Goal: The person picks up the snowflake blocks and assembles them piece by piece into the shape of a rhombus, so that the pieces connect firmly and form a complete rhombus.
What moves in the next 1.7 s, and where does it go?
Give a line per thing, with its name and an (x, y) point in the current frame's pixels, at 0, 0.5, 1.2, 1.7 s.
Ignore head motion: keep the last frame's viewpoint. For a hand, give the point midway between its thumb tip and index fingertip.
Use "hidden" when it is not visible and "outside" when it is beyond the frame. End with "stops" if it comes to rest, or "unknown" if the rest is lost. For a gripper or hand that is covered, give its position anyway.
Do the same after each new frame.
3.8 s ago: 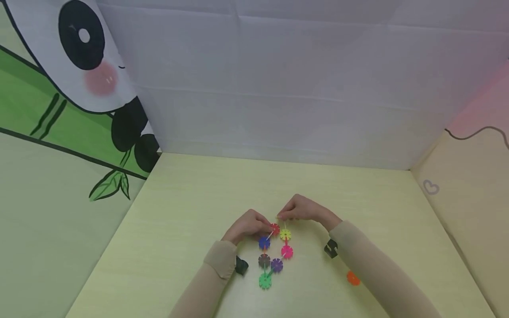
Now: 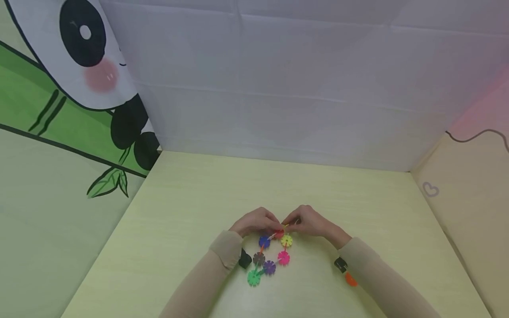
right hand: (276, 228) (276, 229) (317, 241) (341, 269)

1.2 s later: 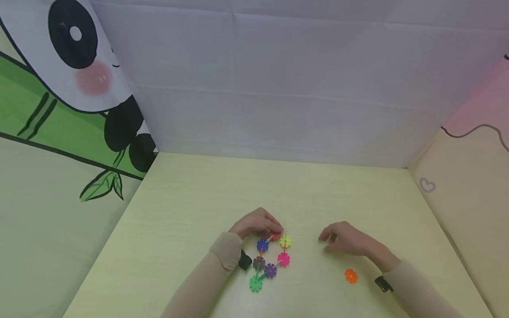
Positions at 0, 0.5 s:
right hand: (313, 244) (338, 271)

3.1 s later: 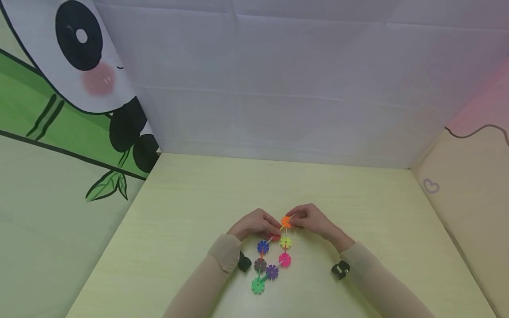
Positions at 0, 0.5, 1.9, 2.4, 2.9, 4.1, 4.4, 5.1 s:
orange snowflake block: (286, 223) (285, 224) (280, 227) stops
right hand: (281, 218) (280, 220) (276, 224) (274, 224) (272, 224) (276, 244) stops

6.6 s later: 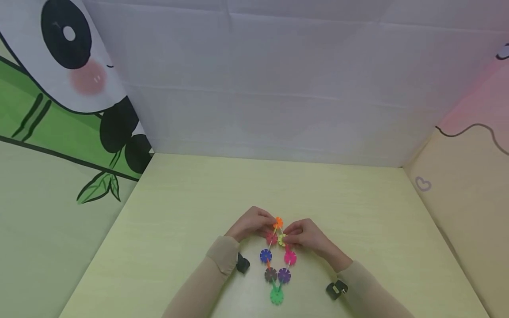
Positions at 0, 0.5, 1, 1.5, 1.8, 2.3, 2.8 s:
multicolored snowflake block assembly: (278, 261) (278, 263) (278, 264) (278, 266) (277, 265) (281, 263) (284, 250)
yellow snowflake block: (275, 231) (276, 232) (275, 234) (274, 235) (275, 234) (279, 233) (284, 222)
orange snowflake block: (278, 223) (279, 225) (279, 227) (278, 228) (278, 227) (282, 226) (287, 216)
right hand: (276, 237) (277, 239) (276, 241) (276, 242) (276, 242) (279, 239) (284, 228)

